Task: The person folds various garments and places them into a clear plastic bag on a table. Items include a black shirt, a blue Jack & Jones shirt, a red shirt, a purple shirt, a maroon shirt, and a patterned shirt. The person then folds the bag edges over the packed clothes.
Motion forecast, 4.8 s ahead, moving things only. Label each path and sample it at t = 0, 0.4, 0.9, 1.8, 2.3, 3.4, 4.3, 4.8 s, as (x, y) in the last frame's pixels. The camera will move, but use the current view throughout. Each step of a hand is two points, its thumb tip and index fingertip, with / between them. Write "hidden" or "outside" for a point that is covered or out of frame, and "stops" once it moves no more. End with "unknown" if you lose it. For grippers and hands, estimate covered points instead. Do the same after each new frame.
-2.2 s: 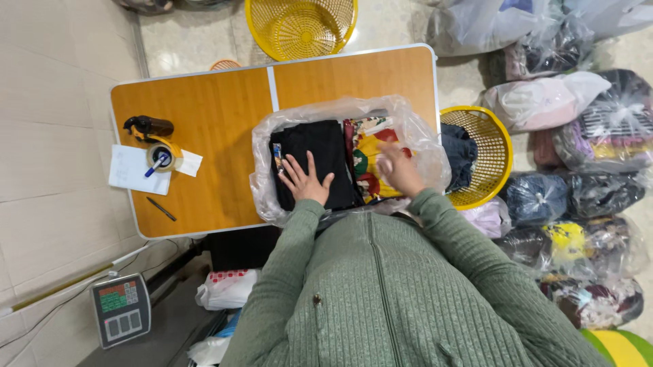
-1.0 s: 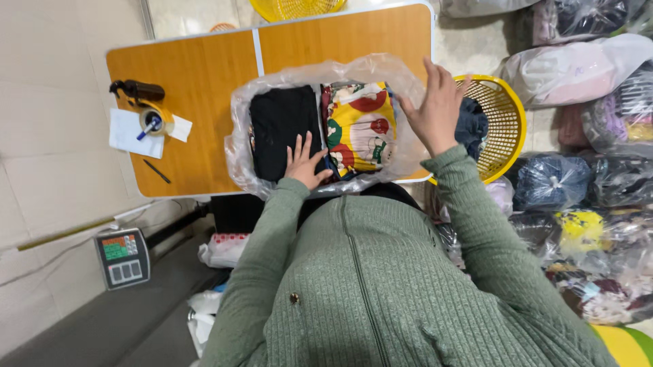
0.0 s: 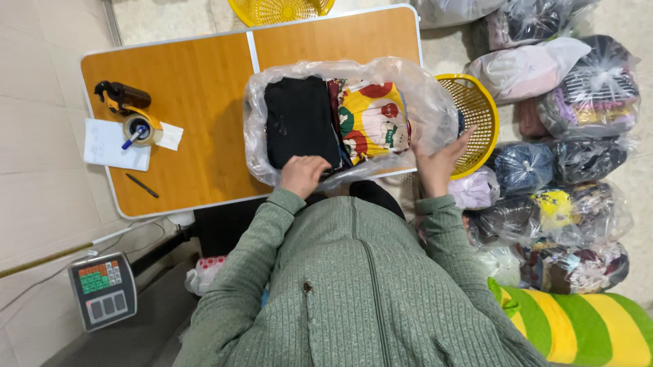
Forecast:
clear plastic bag of folded clothes: (345, 122) (348, 118) (345, 114) (337, 111) (313, 123) (239, 141) (267, 134) (253, 145)
left hand: (325, 166)/(326, 167) (284, 133)/(269, 115) (261, 111)/(225, 101) (224, 130)/(229, 131) (149, 128)/(165, 128) (168, 148)/(121, 120) (164, 184)/(150, 170) (137, 189)/(138, 187)
right hand: (414, 144)/(477, 128) (403, 147)/(424, 144) (438, 112)/(494, 104) (414, 100)/(408, 101) (360, 111)/(353, 109) (220, 140)/(225, 95) (183, 191)/(176, 157) (92, 229)/(80, 192)

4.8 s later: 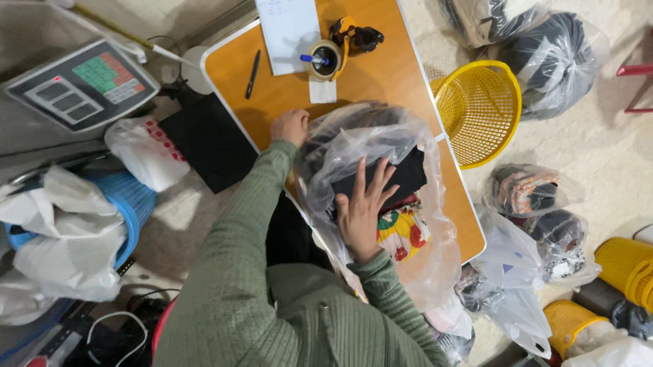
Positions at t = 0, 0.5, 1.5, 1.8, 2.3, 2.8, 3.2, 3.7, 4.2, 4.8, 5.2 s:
clear plastic bag of folded clothes: (380, 204) (369, 188) (369, 188) (369, 188) (369, 188) (369, 188) (369, 188) (367, 205) (364, 205) (372, 182) (380, 169)
small white paper slip: (322, 91) (322, 91) (351, 160) (358, 196) (352, 239) (321, 269) (301, 282) (282, 238) (272, 132) (293, 74) (308, 70)
black pen: (253, 74) (253, 74) (253, 74) (253, 74) (253, 74) (253, 74) (253, 74) (253, 74) (253, 74) (253, 74) (247, 47)
left hand: (306, 117)/(306, 115) (313, 81)/(313, 78) (340, 170)/(347, 168) (346, 239)/(351, 234) (336, 296)/(338, 271) (310, 332)/(321, 301) (295, 305)/(302, 291) (266, 234)/(280, 234) (272, 128)/(264, 107) (296, 57)/(287, 46) (263, 51)/(249, 41)
right hand: (337, 193)/(363, 159) (357, 169)/(383, 147) (374, 186)/(364, 172) (369, 244)/(377, 230) (363, 318)/(372, 305) (344, 332)/(338, 327) (328, 342)/(324, 335) (328, 319)/(325, 302) (320, 248)/(318, 233) (326, 191)/(326, 180) (332, 166)/(332, 152)

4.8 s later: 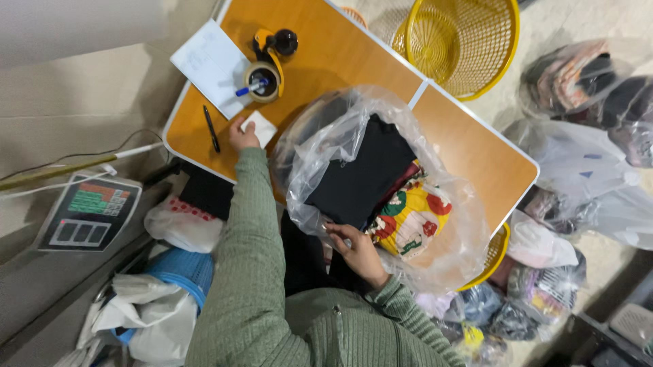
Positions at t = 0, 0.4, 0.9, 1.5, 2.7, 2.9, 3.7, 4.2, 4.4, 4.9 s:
small white paper slip: (260, 128) (271, 118) (271, 118) hidden hidden hidden hidden hidden hidden hidden
black pen: (211, 128) (215, 124) (260, 131) hidden hidden hidden hidden hidden hidden hidden
left hand: (253, 117)/(241, 112) (225, 126)/(209, 125) (268, 135)/(261, 135) (365, 155)/(365, 120) (504, 302)/(524, 280) (500, 305)/(518, 282) (490, 311)/(508, 289) (516, 334)/(531, 312) (542, 343)/(557, 322) (568, 351)/(584, 335)
right hand: (331, 236)/(327, 225) (322, 216)/(316, 203) (322, 209)/(325, 185) (357, 179)/(388, 152) (468, 277)/(502, 265) (484, 288)/(513, 279) (475, 320)/(504, 312) (493, 332)/(511, 322) (498, 341)/(510, 332) (515, 358)/(523, 352)

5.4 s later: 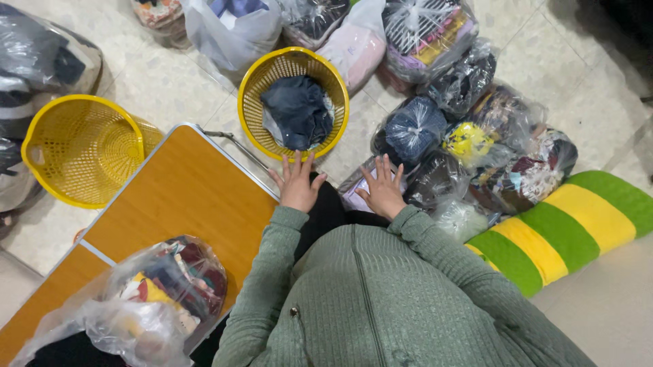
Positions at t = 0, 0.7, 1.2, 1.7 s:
left hand: (324, 177)/(310, 154) (351, 95)/(321, 81) (351, 75)/(321, 71) (321, 110)/(300, 106)
right hand: (356, 191)/(362, 168) (388, 108)/(384, 77) (375, 35)/(364, 2) (357, 22)/outside

